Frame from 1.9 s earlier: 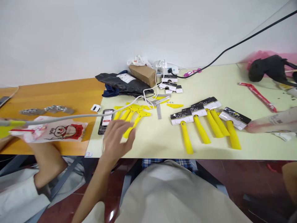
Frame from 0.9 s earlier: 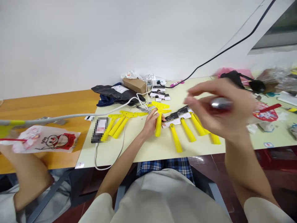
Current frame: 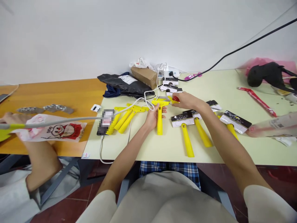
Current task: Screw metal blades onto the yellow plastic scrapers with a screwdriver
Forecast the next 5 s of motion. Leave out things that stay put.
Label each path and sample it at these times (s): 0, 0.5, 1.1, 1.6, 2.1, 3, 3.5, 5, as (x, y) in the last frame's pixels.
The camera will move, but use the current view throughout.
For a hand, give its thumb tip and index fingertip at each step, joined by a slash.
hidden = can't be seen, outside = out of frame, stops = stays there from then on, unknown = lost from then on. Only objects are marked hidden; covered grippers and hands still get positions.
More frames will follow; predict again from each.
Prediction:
yellow plastic scraper: (160, 115) (162, 115) (164, 119) (166, 121) (166, 122) (165, 121) (152, 113) (161, 118)
red-handled screwdriver: (176, 98) (177, 87) (176, 94) (172, 98) (171, 99) (176, 96) (172, 98) (170, 99)
small yellow clamp plate: (173, 101) (171, 91) (164, 96) (162, 100) hidden hidden hidden hidden
left hand: (161, 103)/(162, 106) (160, 101)/(164, 103) (167, 107)/(167, 105) (168, 109)/(168, 106) (168, 109)/(167, 109) (165, 107)/(164, 109) (150, 100)/(149, 101) (161, 106)/(159, 107)
right hand: (174, 105)/(174, 100) (165, 92)/(170, 91) (171, 99)/(180, 98) (172, 103)/(175, 102) (168, 106)/(172, 103) (172, 101)/(178, 101) (172, 104)/(172, 103) (167, 106)/(171, 103)

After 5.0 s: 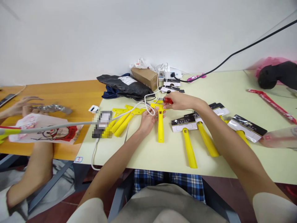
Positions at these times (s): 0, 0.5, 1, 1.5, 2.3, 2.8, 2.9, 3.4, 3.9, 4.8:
yellow plastic scraper: (161, 121) (161, 122) (162, 123) (173, 97) (163, 114) (160, 112) (160, 112) (161, 113) stops
red-handled screwdriver: (169, 101) (170, 100) (173, 99) (188, 86) (180, 96) (176, 100) (177, 98) (176, 93) stops
left hand: (160, 108)/(158, 109) (160, 107)/(157, 109) (164, 110)/(162, 106) (175, 110)/(180, 94) (166, 108)/(161, 102) (162, 107)/(158, 102) (162, 107)/(158, 102) (164, 108)/(161, 102) stops
right hand: (166, 108)/(171, 105) (167, 107)/(170, 105) (169, 107)/(177, 104) (179, 93)/(192, 92) (182, 103)/(180, 100) (175, 105)/(176, 105) (176, 103)/(178, 103) (171, 100)/(175, 100) stops

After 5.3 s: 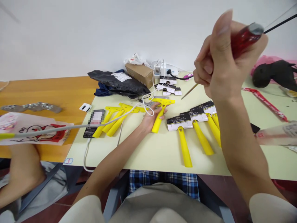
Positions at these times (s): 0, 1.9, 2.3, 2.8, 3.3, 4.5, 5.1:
red-handled screwdriver: (225, 56) (185, 66) (179, 72) (173, 68) (176, 69) (175, 73) (177, 70)
right hand: (215, 17)/(201, 63) (169, 62)/(177, 37) (172, 72)/(167, 54) (168, 69)/(160, 47) (175, 61)/(163, 44) (168, 76)/(161, 56) (177, 78)/(163, 47)

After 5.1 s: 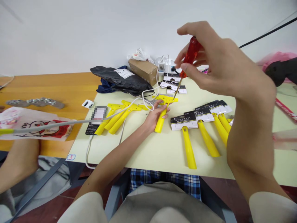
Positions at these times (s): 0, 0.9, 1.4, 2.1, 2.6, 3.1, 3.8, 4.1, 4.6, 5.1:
yellow plastic scraper: (163, 113) (161, 112) (161, 112) (160, 111) (160, 111) (160, 112) (160, 112) (161, 112) (159, 109) (157, 108)
red-handled screwdriver: (187, 65) (190, 56) (191, 56) (198, 49) (194, 56) (188, 59) (188, 64) (187, 63) (200, 42) (178, 74)
small yellow clamp plate: (167, 98) (165, 96) (164, 96) (163, 95) (164, 96) (163, 96) (164, 96) (165, 96) (161, 93) (159, 92)
left hand: (168, 107)/(163, 101) (165, 104)/(160, 99) (164, 104)/(159, 99) (163, 103)/(158, 99) (163, 104)/(159, 100) (164, 104)/(159, 99) (163, 104)/(159, 99) (164, 104)/(160, 99) (160, 101)/(156, 98) (159, 100)/(154, 95)
right hand: (186, 74)/(172, 38) (186, 60)/(182, 22) (185, 60)/(184, 22) (190, 53)/(197, 8) (201, 54)/(192, 16) (186, 62)/(178, 31) (184, 71)/(179, 48) (178, 71)/(182, 49) (186, 56)/(197, 27) (174, 78)/(178, 66)

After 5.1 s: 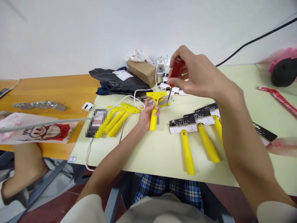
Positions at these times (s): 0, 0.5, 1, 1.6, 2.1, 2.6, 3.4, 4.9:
yellow plastic scraper: (155, 111) (155, 111) (160, 116) stops
red-handled screwdriver: (174, 77) (176, 76) (194, 59) (184, 64) (182, 66) (179, 67) (177, 70) hidden
small yellow clamp plate: (156, 94) (157, 96) (165, 100) (168, 102) (167, 102) (167, 103) (167, 102) (163, 101)
left hand: (157, 103)/(152, 97) (157, 104)/(153, 97) (165, 108)/(161, 102) (167, 110)/(162, 104) (167, 110)/(162, 104) (167, 111)/(162, 105) (167, 111)/(163, 104) (164, 107)/(160, 104)
right hand: (170, 82)/(174, 69) (173, 84)/(175, 67) (185, 71)/(192, 45) (179, 80)/(177, 52) (178, 79)/(176, 53) (174, 79)/(173, 57) (172, 87)/(168, 55) unknown

